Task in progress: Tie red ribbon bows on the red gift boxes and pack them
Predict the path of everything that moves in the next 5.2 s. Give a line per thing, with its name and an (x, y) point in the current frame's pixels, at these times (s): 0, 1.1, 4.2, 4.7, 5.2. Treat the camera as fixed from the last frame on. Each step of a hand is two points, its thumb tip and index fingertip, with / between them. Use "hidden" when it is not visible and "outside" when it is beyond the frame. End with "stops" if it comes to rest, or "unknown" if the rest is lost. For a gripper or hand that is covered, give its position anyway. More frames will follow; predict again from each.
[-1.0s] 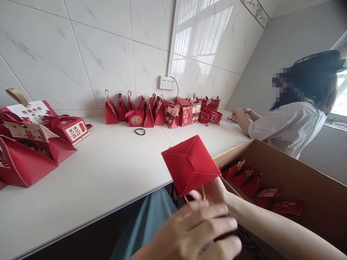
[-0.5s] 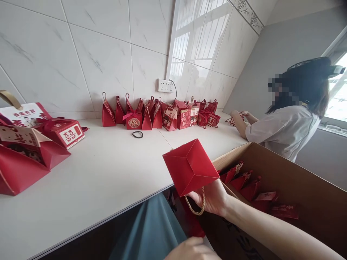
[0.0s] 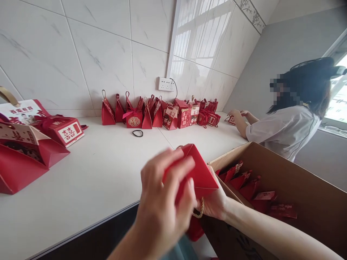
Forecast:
red gift box with gold rope handle: (196, 173) (192, 180) hidden hidden hidden
left hand: (189, 189)/(196, 171) (187, 166)/(187, 149) unknown

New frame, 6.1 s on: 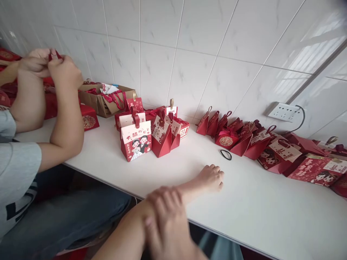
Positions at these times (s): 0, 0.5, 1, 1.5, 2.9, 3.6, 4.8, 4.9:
small red bow box with white label: (183, 129) (183, 129) (181, 126) (182, 126) (214, 131) stops
left hand: (221, 182)/(221, 180) (209, 163)/(212, 154) (184, 139)/(178, 128) (187, 135)/(171, 126) (210, 139)/(204, 130) (210, 165)/(205, 152) (134, 140)/(108, 125) unknown
right hand: (150, 215)/(146, 198) (200, 176)/(197, 168) (211, 163)/(206, 167) (210, 167)/(205, 169) (217, 158)/(215, 162) (217, 166)/(214, 169) (218, 170)/(214, 172) (219, 170)/(214, 172)

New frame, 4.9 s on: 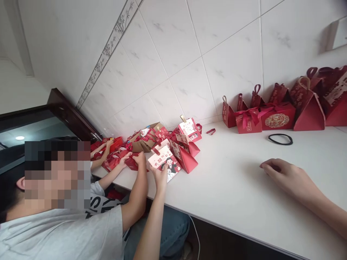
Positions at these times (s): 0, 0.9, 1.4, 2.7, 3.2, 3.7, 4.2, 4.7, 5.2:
gift box with white-dressed bride and groom: (169, 162) (196, 143) (176, 146) stops
red ribbon box with gold emblem and red cord handles: (174, 137) (174, 137) (174, 137) (257, 165) (253, 166) (255, 165) (254, 163) (256, 157) (248, 160)
red gift box with white double-happiness flap: (189, 146) (189, 146) (189, 146) hidden hidden (186, 134) stops
right hand: (266, 166)/(263, 170) (261, 169)/(263, 173) (262, 164)/(263, 169) (276, 152)/(274, 149) (274, 153)/(271, 151) (262, 149)/(251, 145) (272, 144)/(272, 146) (282, 136)/(273, 144) (267, 157)/(277, 168)

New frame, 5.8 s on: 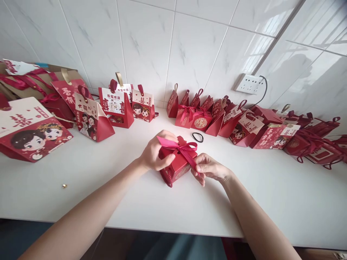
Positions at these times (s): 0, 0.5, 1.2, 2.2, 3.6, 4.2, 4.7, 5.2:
red ribbon box with gold emblem and red cord handles: (176, 161) (174, 159) (173, 159) (175, 160) (179, 159) (181, 163) (176, 153) (187, 156)
left hand: (177, 154)/(178, 147) (155, 120)/(154, 129) (137, 119)/(138, 123) (171, 143)/(170, 144) (152, 135)/(146, 140) (163, 94)/(170, 100) (198, 81)/(197, 73) (200, 77)/(208, 67)
right hand: (196, 170)/(196, 177) (216, 179)/(218, 182) (261, 150)/(258, 162) (193, 153)/(200, 161) (222, 162)/(219, 165) (213, 125)/(201, 129) (201, 88)/(193, 91) (212, 79)/(210, 78)

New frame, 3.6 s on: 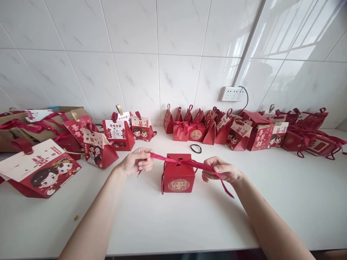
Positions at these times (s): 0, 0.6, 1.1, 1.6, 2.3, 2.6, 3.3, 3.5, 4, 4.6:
red ribbon box with gold emblem and red cord handles: (178, 174) (177, 178) (171, 170) (179, 171) (183, 182) (180, 184) (186, 184) stops
left hand: (152, 155)/(147, 161) (155, 124)/(161, 127) (179, 111)/(179, 102) (179, 110)/(185, 100) (180, 159)/(180, 152) (179, 182)/(170, 173) (185, 174)/(164, 177) (181, 169)/(165, 178) (178, 167)/(161, 178) (169, 197)/(164, 199)
right hand: (216, 170)/(216, 173) (199, 140)/(191, 145) (182, 115)/(178, 117) (187, 110)/(188, 106) (205, 179)/(205, 180) (190, 177)/(202, 177) (199, 184)/(206, 183) (198, 175)/(205, 172) (200, 177)/(212, 184) (203, 179)/(210, 181)

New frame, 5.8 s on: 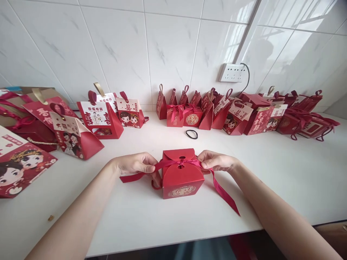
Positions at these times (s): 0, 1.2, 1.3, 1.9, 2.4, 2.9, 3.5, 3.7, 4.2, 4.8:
left hand: (157, 170)/(157, 180) (158, 176)/(156, 184) (160, 176)/(157, 184) (160, 170)/(156, 176) (166, 170)/(161, 174) (167, 170)/(156, 173) (166, 175)/(157, 176) (164, 174)/(154, 174) (156, 172)/(149, 174) (171, 173)/(175, 155)
right hand: (202, 168)/(207, 171) (201, 172)/(209, 173) (200, 174)/(205, 178) (202, 167)/(209, 169) (199, 168)/(205, 171) (200, 168)/(206, 171) (200, 171)/(205, 173) (200, 171)/(205, 173) (205, 167)/(208, 169) (185, 151)/(179, 156)

